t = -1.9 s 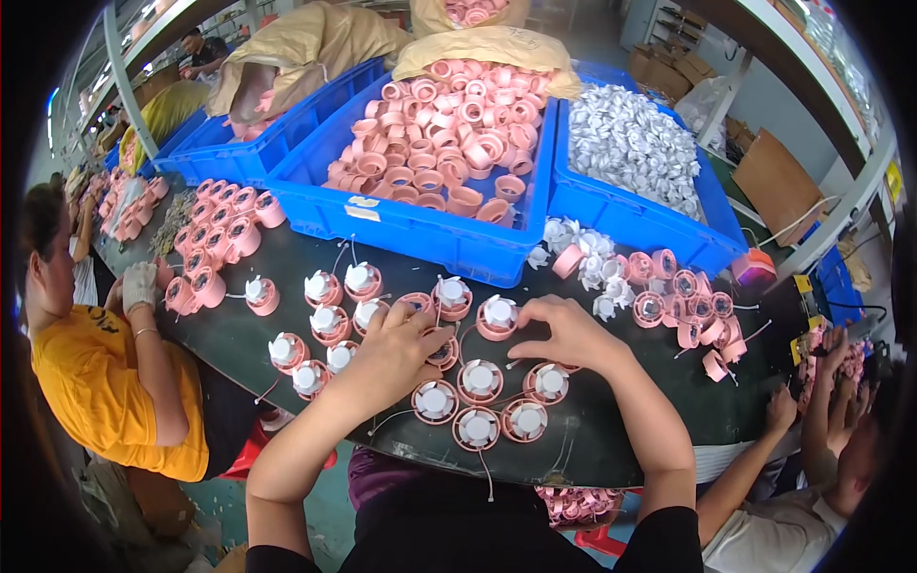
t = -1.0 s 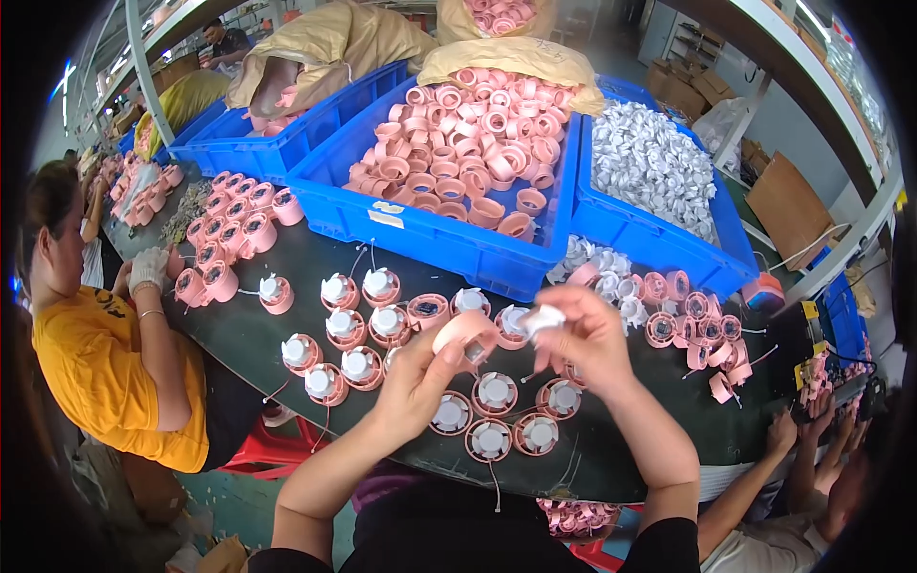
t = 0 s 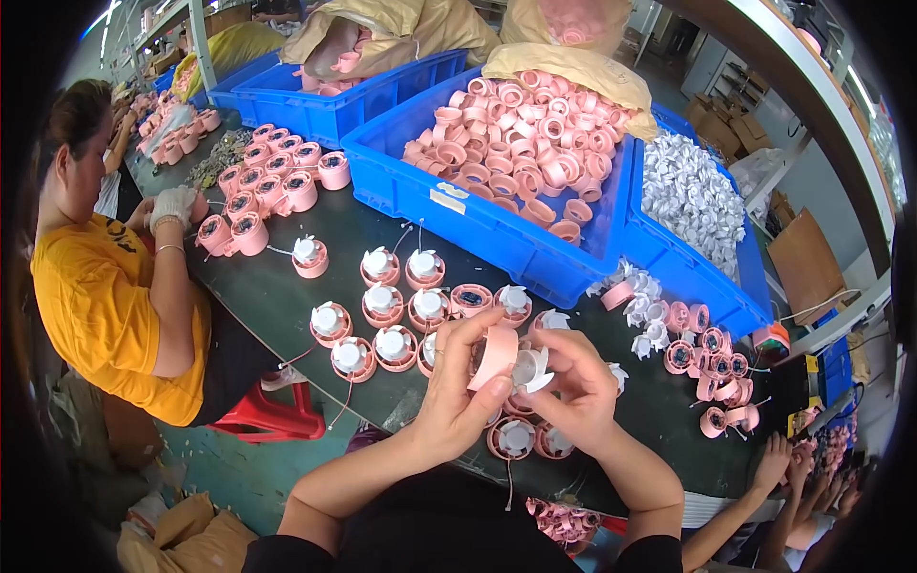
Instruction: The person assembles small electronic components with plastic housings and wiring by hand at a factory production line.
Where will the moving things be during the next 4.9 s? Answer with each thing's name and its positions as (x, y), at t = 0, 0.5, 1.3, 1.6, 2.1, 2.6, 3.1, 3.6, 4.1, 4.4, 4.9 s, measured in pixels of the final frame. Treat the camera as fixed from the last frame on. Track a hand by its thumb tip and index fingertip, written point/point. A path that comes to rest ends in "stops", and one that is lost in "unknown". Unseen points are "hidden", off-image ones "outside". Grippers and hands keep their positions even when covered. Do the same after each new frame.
pink wired housing: (494, 360) (499, 362) (506, 373) (505, 374) (494, 357) (416, 405) (416, 377) hidden hidden hidden (410, 383)
white plastic impeller: (532, 370) (531, 373) (532, 385) (531, 386) (517, 370) (416, 402) (416, 374) hidden hidden hidden (409, 379)
pink wired housing: (470, 301) (470, 301) (470, 301) (470, 301) (470, 301) (470, 301) (469, 304) (561, 358) (650, 407) (678, 377) (629, 397)
white plastic impeller: hidden hidden hidden hidden hidden hidden hidden hidden hidden (647, 348) (602, 370)
left hand: (508, 379)/(492, 312) (518, 388)/(501, 318) (515, 398)/(509, 316) (510, 395)/(511, 322) (493, 362)/(504, 323) (402, 397)/(401, 373) (418, 403)/(407, 351) (613, 294)/(625, 267) (626, 367)/(643, 348) (655, 346)/(644, 345) (594, 370)/(606, 354)
right hand: (521, 393)/(527, 345) (518, 394)/(528, 342) (517, 406)/(536, 377) (515, 411)/(545, 410) (497, 402)/(530, 394) (425, 425)/(428, 382) (482, 340)/(474, 292) (429, 314)/(426, 290) (627, 420)/(641, 389) (647, 392)/(675, 359) (582, 412)/(636, 370)

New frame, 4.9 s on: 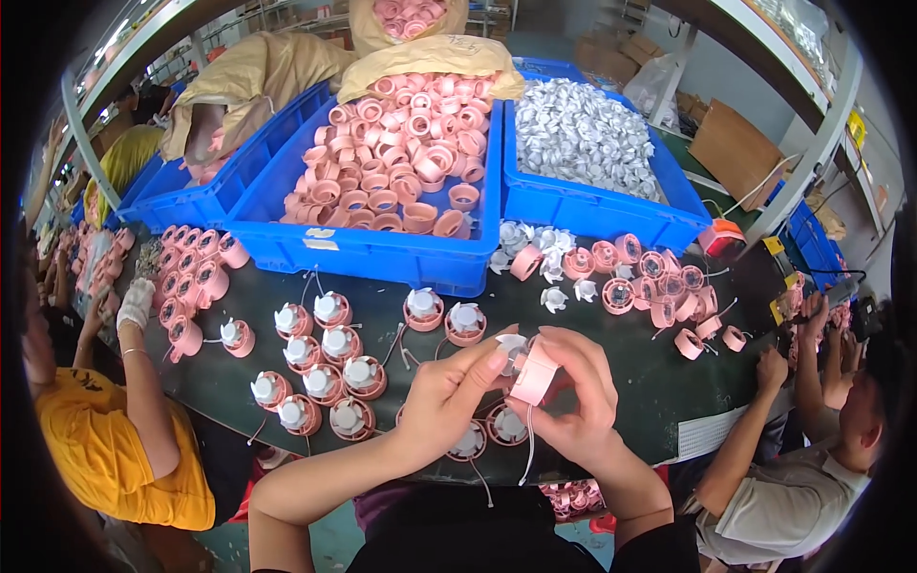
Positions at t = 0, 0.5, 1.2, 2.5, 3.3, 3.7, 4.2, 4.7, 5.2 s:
pink wired housing: (534, 375) (486, 388) (385, 323) (382, 301) stops
white plastic impeller: (512, 351) (477, 361) hidden hidden hidden hidden hidden hidden hidden
pink wired housing: (526, 262) (526, 262) (524, 260) (569, 441) (510, 452) (509, 459) (517, 444) (450, 365) (407, 360)
white plastic impeller: hidden hidden hidden (521, 408) (488, 431) (488, 438) (503, 430) (431, 360) (404, 356)
left hand: (497, 356)/(515, 333) (468, 376)/(474, 339) (380, 319)/(365, 319) (519, 398)/(533, 388) (479, 436)/(500, 389) (476, 443)/(493, 392) (493, 440)/(499, 380) (449, 374)/(439, 318) (398, 333)/(397, 298)
right hand: (512, 397)/(543, 341) (485, 405)/(497, 354) (517, 283)/(532, 244) (542, 458)/(581, 413) (494, 469)/(523, 423) (488, 472)/(521, 429) (498, 458)/(531, 417) (521, 417)/(544, 362) (597, 314)/(604, 277)

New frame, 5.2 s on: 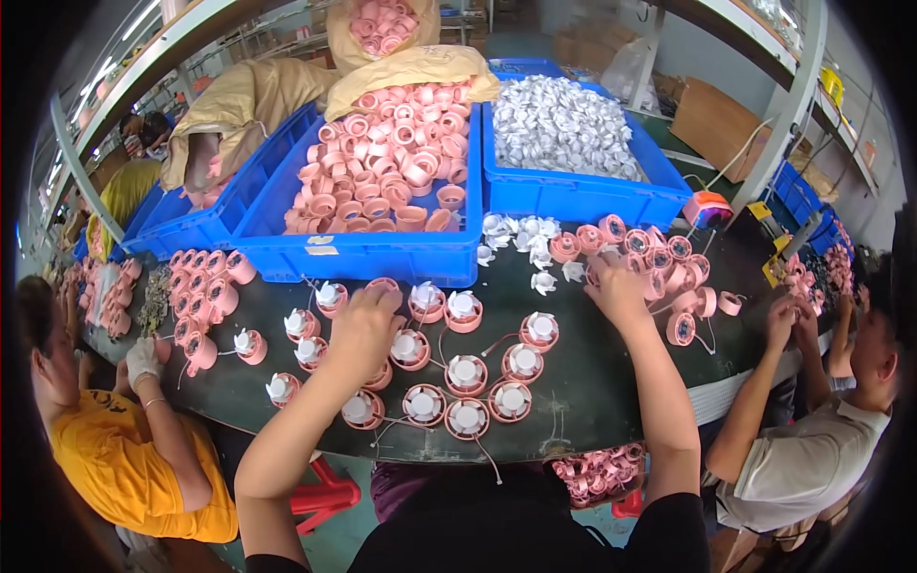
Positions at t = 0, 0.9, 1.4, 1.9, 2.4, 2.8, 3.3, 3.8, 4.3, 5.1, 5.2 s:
pink wired housing: (603, 268) (580, 271) (579, 271) (546, 286) (542, 297) (543, 300) (531, 299) (520, 288) (522, 264) (496, 312) (496, 312)
white plastic impeller: hidden (544, 281) (546, 282) (517, 284) (519, 289) (523, 292) (518, 282) (513, 274) (510, 267) (496, 304) (496, 304)
left hand: (400, 327)/(396, 294) (455, 295)/(455, 285) (546, 300)/(539, 272) (516, 293)/(516, 266) (517, 313)/(512, 259) (520, 320)/(518, 260) (511, 326)/(506, 264) (474, 302)/(477, 248) (382, 300)/(354, 303) (368, 299)/(343, 294) (382, 295)/(360, 290)
right hand: (590, 294)/(593, 257) (586, 259)/(569, 259) (574, 285)/(581, 258) (537, 320)/(548, 271) (533, 334)/(548, 282) (534, 337)/(550, 282) (530, 321)/(533, 277) (526, 313)/(514, 278) (521, 282)/(518, 246) (538, 275)/(528, 255) (559, 250)/(569, 227)

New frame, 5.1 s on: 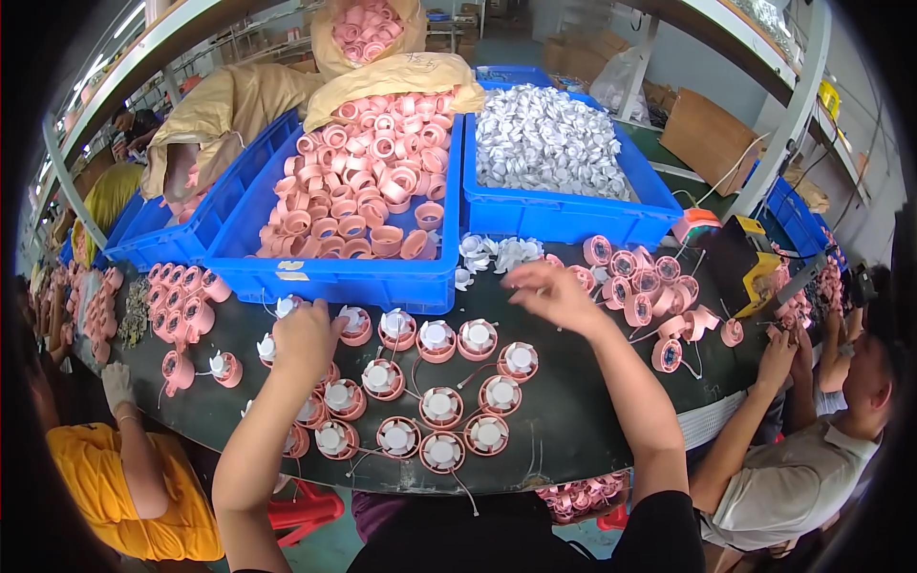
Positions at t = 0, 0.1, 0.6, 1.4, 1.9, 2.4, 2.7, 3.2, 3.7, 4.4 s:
pink wired housing: (546, 270) (546, 270) (548, 275) (569, 309) (491, 373) (480, 388) (477, 387) (572, 343) (526, 373) (526, 373)
white plastic impeller: hidden hidden hidden (528, 287) (465, 351) (451, 365) (452, 369) (565, 334) (527, 366) (527, 366)
pink housing with white impeller: (291, 308) (291, 308) (291, 308) (291, 308) (291, 308) (291, 308) (291, 308) (293, 309) (300, 326) (307, 331)
pink wired housing: hidden hidden hidden hidden (569, 292) (569, 292) (569, 292) (569, 292) (569, 292) (546, 289)
left hand: (343, 324)/(318, 318) (356, 322)/(334, 316) (536, 314)/(536, 281) (541, 296)/(528, 288) (455, 350)/(471, 315) (447, 373)/(455, 329) (451, 375)/(456, 333) (309, 313)/(285, 310) (306, 332)/(293, 312) (308, 334)/(301, 306)
right hand: (518, 301)/(508, 280) (541, 273)/(551, 249) (537, 286)/(547, 270) (547, 334)/(569, 285) (478, 390)/(488, 338) (470, 404)/(471, 351) (468, 401)/(469, 352) (565, 354)/(585, 330) (558, 374)/(544, 334) (544, 305)/(554, 269)

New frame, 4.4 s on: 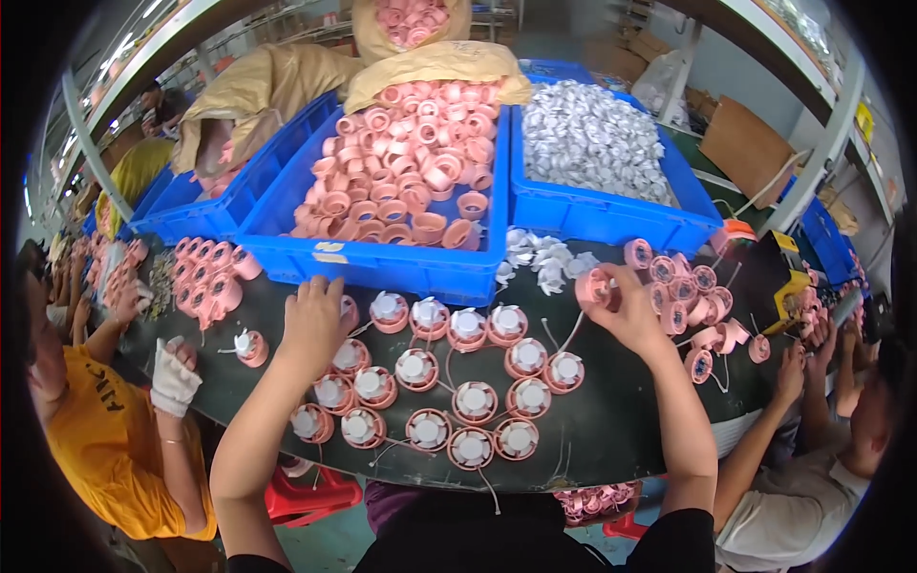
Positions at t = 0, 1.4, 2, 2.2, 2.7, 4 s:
pink wired housing: (596, 291) (470, 337) (454, 350) (457, 348) (462, 349) (453, 338)
white plastic impeller: hidden (505, 338) (510, 338) (513, 337) (516, 339) (487, 326)
left hand: (344, 316)/(338, 287) (475, 318)/(483, 310) (490, 342)/(475, 312) (490, 344)/(473, 312) (494, 345)/(474, 311) (456, 324)/(464, 302)
right hand: (587, 306)/(600, 270) (511, 361)/(500, 309) (507, 363)/(507, 313) (508, 367)/(504, 322) (514, 367)/(509, 329) (491, 364)/(489, 316)

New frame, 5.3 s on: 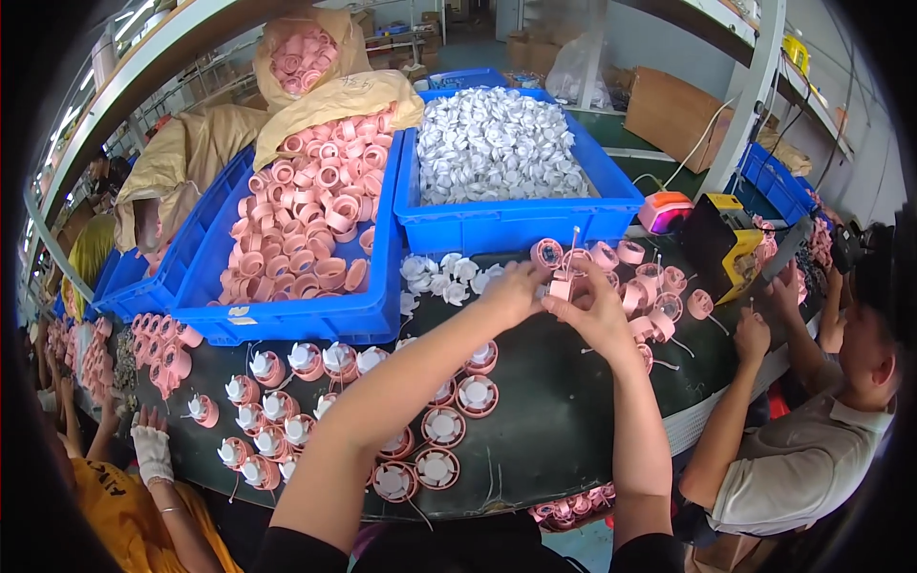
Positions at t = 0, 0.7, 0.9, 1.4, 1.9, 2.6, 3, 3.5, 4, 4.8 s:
pink wired housing: (565, 285) (520, 304) (512, 313) (507, 319) (532, 326) (528, 353) (536, 362) (510, 381) stops
white plastic impeller: (542, 291) (508, 295) (503, 297) (498, 299) (517, 321) (514, 352) (539, 352) (511, 373) stops
pink wired housing: hidden hidden hidden hidden hidden hidden (578, 266) (585, 264) (506, 310) (471, 342)
white plastic impeller: hidden hidden hidden hidden hidden hidden hidden hidden (484, 297) (468, 321)
left hand: (544, 300)/(541, 282) (496, 286)/(514, 277) (491, 289)/(508, 275) (496, 303)/(502, 284) (481, 322)/(481, 310) (461, 347)/(462, 325) (470, 325)/(468, 307) (493, 285)/(488, 276) (484, 313)/(493, 285) (459, 341)/(466, 307)
right hand: (546, 307)/(568, 269) (518, 329)/(534, 274) (518, 334)/(529, 281) (513, 337)/(523, 284) (529, 339)/(535, 293) (523, 357)/(542, 327) (547, 381)/(562, 357) (587, 282)/(580, 250) (501, 339)/(517, 287) (484, 364)/(486, 311)

